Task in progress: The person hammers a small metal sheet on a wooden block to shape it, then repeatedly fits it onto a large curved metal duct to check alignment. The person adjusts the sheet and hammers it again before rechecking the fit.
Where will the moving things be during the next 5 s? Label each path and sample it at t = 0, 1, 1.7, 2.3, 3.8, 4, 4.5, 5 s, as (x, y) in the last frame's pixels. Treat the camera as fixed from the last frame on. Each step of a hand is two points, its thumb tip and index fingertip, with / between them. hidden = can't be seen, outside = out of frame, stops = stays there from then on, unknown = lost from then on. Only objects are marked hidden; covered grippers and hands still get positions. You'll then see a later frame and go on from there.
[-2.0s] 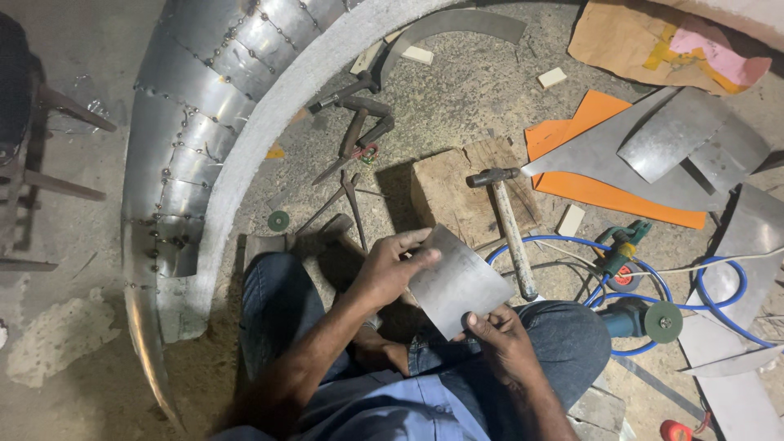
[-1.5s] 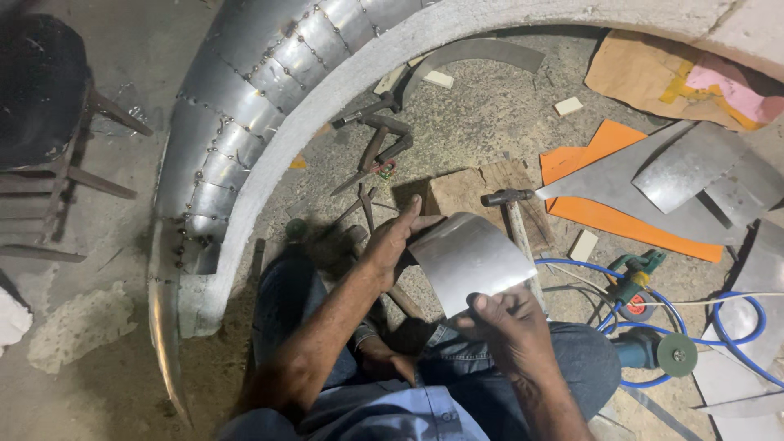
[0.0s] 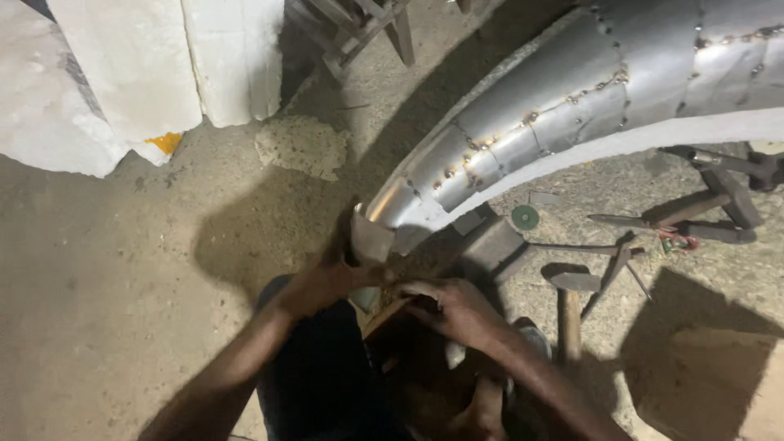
small curved metal sheet: (371, 239) (457, 149) (464, 151) (490, 154) (468, 150) (471, 150) (461, 151) (463, 149)
left hand: (387, 279)/(365, 197) (454, 160)/(468, 142) (459, 153)/(464, 141) (488, 159)/(509, 163) (465, 155)/(472, 142) (468, 155)/(473, 140) (456, 156)/(466, 144) (459, 154)/(464, 142)
right hand: (417, 317)/(404, 295) (473, 286)/(479, 276) (462, 275)/(464, 265) (481, 282)/(480, 269) (470, 282)/(480, 273) (469, 281)/(475, 267) (468, 280)/(467, 258) (468, 280)/(469, 253)

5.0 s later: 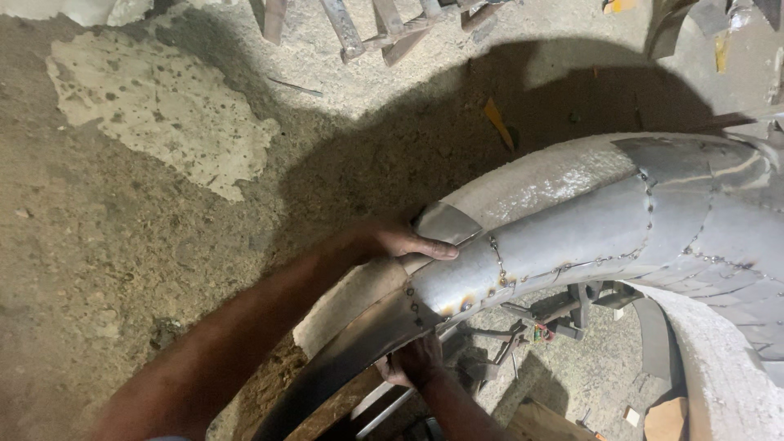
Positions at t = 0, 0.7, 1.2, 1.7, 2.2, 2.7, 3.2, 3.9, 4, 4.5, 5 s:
left hand: (455, 256)/(429, 204) (457, 258)/(432, 206) (456, 258)/(432, 207) (456, 261)/(433, 206) (453, 264)/(433, 209) (462, 258)/(462, 258) (463, 256)/(455, 247) (458, 261)/(450, 249) (459, 262)/(452, 253) (452, 264)/(426, 219) (453, 263)/(425, 210)
right hand: (376, 348)/(381, 314) (376, 353)/(377, 333) (374, 352)/(377, 320) (379, 349)/(377, 318) (380, 349)/(377, 318) (392, 350)/(387, 326) (389, 351)/(388, 328) (386, 349)/(382, 327) (385, 347)/(384, 324) (380, 350)/(385, 317) (384, 351)/(386, 316)

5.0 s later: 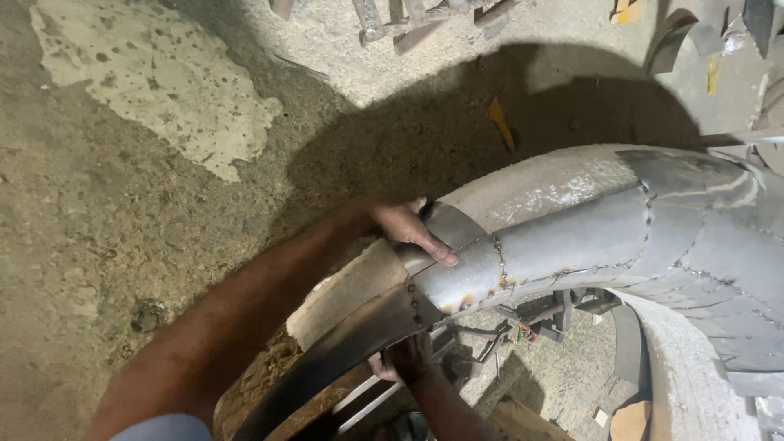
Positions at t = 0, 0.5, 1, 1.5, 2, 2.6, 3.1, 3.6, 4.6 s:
small curved metal sheet: (447, 233) (451, 233) (458, 230) (464, 227) (447, 231) (391, 226) (386, 220) (407, 229) (420, 229)
left hand: (451, 261)/(423, 205) (455, 261)/(421, 209) (458, 261)/(435, 222) (467, 261)/(453, 247) (447, 258)/(440, 243) (390, 240)/(366, 207) (390, 247)/(371, 194) (416, 199)/(416, 192) (439, 222)/(433, 213)
right hand: (370, 344)/(375, 309) (376, 343)/(375, 317) (379, 347)/(382, 322) (387, 344)/(388, 320) (375, 342)/(376, 314) (342, 340)/(346, 320) (335, 334)/(340, 323) (349, 343)/(350, 324) (358, 335)/(359, 320)

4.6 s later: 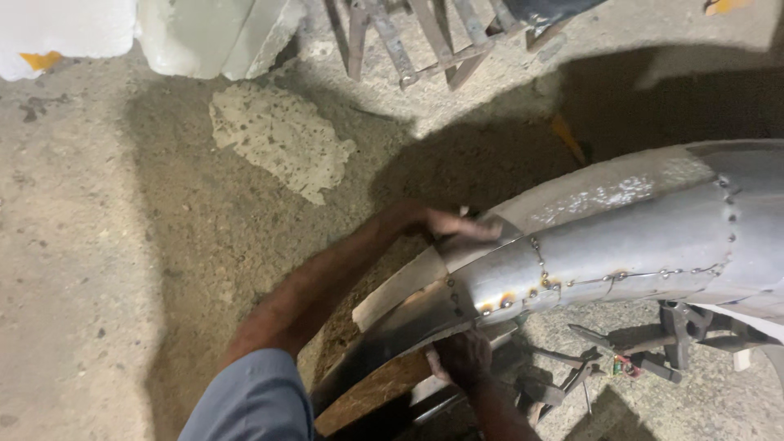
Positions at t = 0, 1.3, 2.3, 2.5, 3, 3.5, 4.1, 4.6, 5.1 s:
small curved metal sheet: (479, 243) (487, 233) (484, 242) (486, 242) (492, 243) (495, 243) (497, 244) stops
left hand: (492, 233)/(496, 230) (489, 256)/(480, 216) (482, 264)/(482, 262) (484, 264)/(488, 267) (488, 263)/(482, 239) (494, 264)/(483, 228) (494, 265)/(499, 259) (493, 265)/(488, 230) (497, 264)/(488, 235)
right hand: (428, 348)/(429, 333) (428, 349)/(433, 343) (431, 348)/(435, 332) (431, 350)/(435, 336) (433, 349)/(437, 331) (434, 346)/(439, 329) (437, 347)/(445, 333) stops

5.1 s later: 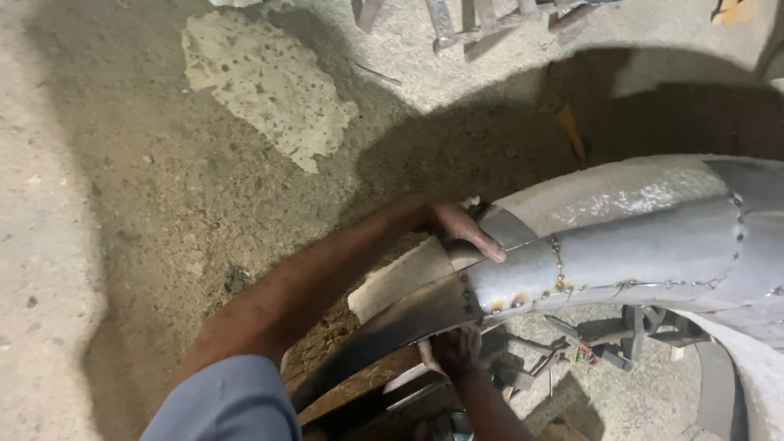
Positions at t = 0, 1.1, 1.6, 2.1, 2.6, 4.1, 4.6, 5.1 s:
left hand: (496, 256)/(482, 221) (496, 261)/(484, 255) (503, 259)/(498, 245) (506, 257)/(500, 247) (511, 256)/(482, 233) (507, 255)/(504, 254) stops

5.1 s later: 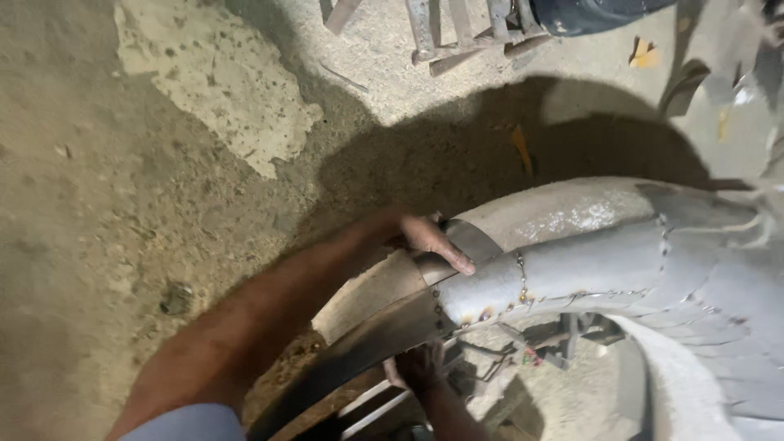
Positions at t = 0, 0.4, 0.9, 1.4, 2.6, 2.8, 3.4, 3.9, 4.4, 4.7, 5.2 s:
small curved metal sheet: (466, 246) (446, 245) (431, 229) (437, 222) (444, 232) (449, 230) (447, 235) (446, 236) (438, 243) (440, 244) (447, 244)
left hand: (469, 268)/(462, 263) (448, 267)/(436, 262) (431, 248)/(425, 248) (444, 248)/(427, 236) (449, 247)/(445, 250) (451, 241)/(453, 250) (449, 257)/(430, 219) (449, 258)/(426, 213) (438, 268)/(413, 220) (440, 268)/(414, 218) (444, 266)/(436, 259)
right hand: (381, 347)/(383, 327) (367, 346)/(370, 332) (364, 332)/(369, 336) (369, 323)/(372, 320) (368, 346)/(367, 321) (364, 342)/(365, 325) (363, 345)/(360, 317) (362, 346)/(360, 317) (365, 351)/(363, 317) (366, 348)/(364, 318) (369, 332)/(375, 314)

